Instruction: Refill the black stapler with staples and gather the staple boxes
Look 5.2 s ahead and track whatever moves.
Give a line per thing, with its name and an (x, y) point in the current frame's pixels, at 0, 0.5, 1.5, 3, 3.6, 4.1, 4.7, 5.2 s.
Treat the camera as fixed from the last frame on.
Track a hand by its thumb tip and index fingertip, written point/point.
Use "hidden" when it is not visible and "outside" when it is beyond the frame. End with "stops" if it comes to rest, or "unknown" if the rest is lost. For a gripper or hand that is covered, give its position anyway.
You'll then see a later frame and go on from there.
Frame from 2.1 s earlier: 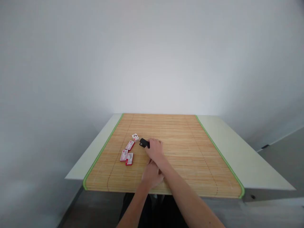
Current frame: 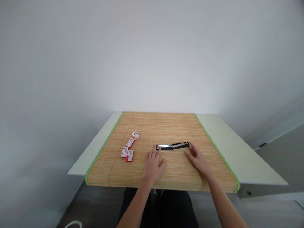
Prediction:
red and white staple box: (130, 156) (130, 156) (166, 160) (160, 163) (167, 162) (165, 163) stops
left hand: (163, 160)/(163, 149) (132, 161)/(126, 159) (163, 166)/(162, 156) (157, 168)/(156, 160) (157, 167)/(156, 160) (161, 168)/(159, 160) (163, 166)/(160, 160) (157, 153)/(155, 146)
right hand: (189, 152)/(190, 143) (190, 158)/(193, 148) (171, 165)/(172, 156) (162, 162)/(161, 162) (173, 164)/(171, 160) (171, 167)/(169, 162) (167, 165)/(165, 159) (165, 158)/(165, 157)

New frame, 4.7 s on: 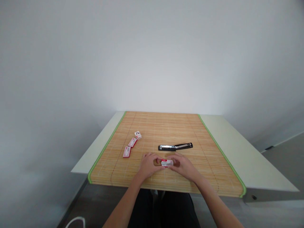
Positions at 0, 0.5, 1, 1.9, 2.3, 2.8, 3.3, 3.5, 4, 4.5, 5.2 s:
black stapler: (175, 147) (175, 147) (174, 147) (174, 148) (173, 149) (171, 149) (168, 148) (174, 151) (179, 155) (179, 155) (176, 156)
red and white staple box: (167, 163) (166, 161) (166, 161) (166, 161) (166, 161) (166, 161) (166, 161) (166, 161) (167, 162) (161, 157) (170, 161)
silver strip of staples: hidden (167, 157) (164, 148) (164, 148) (166, 148) (166, 148) hidden hidden hidden hidden hidden
left hand: (165, 167)/(163, 161) (159, 154)/(157, 146) (163, 153)/(163, 147) (163, 153)/(162, 148) (163, 153)/(162, 148) (163, 153)/(162, 148) (164, 153)/(163, 147) (163, 152)/(162, 144) (166, 165)/(169, 154) (163, 165)/(160, 151) (173, 170)/(170, 156)
right hand: (170, 166)/(168, 160) (168, 159)/(167, 158) (165, 147)/(165, 146) (170, 152)/(169, 149) (179, 147)/(177, 140) (182, 146)/(180, 141) (170, 150)/(166, 145) (177, 152)/(174, 146) (183, 158)/(181, 152) (183, 158)/(182, 152) (179, 159)/(177, 153)

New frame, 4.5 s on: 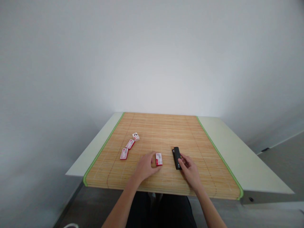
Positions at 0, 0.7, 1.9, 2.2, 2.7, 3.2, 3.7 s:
red and white staple box: (159, 159) (168, 163) (170, 164) hidden hidden hidden hidden
red and white staple box: (124, 154) (124, 154) (166, 162) (169, 163) (169, 162) (169, 162) hidden
red and white staple box: (130, 144) (130, 144) (130, 144) (130, 144) (131, 144) (145, 156) (169, 161)
left hand: (161, 167)/(158, 153) (171, 173)/(168, 158) (168, 169)/(168, 155) (171, 172)/(170, 156) (134, 147)/(130, 141) (146, 164)/(144, 152) (169, 169)/(170, 156)

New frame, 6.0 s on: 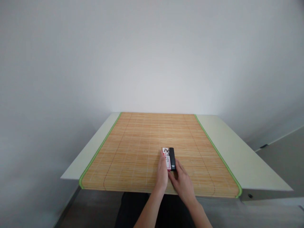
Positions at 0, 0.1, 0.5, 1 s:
black stapler: (172, 159) (172, 159) (172, 159) (199, 153)
red and white staple box: (168, 163) (167, 162) (168, 163) (195, 157)
small white patterned staple box: (165, 151) (165, 152) (165, 151) (190, 147)
left hand: (165, 156)/(164, 150) (164, 155)/(165, 150) (164, 158)/(165, 152) (189, 149)/(193, 146)
right hand: (170, 172)/(173, 159) (170, 172)/(173, 159) (171, 172)/(174, 159) (198, 165)/(197, 156)

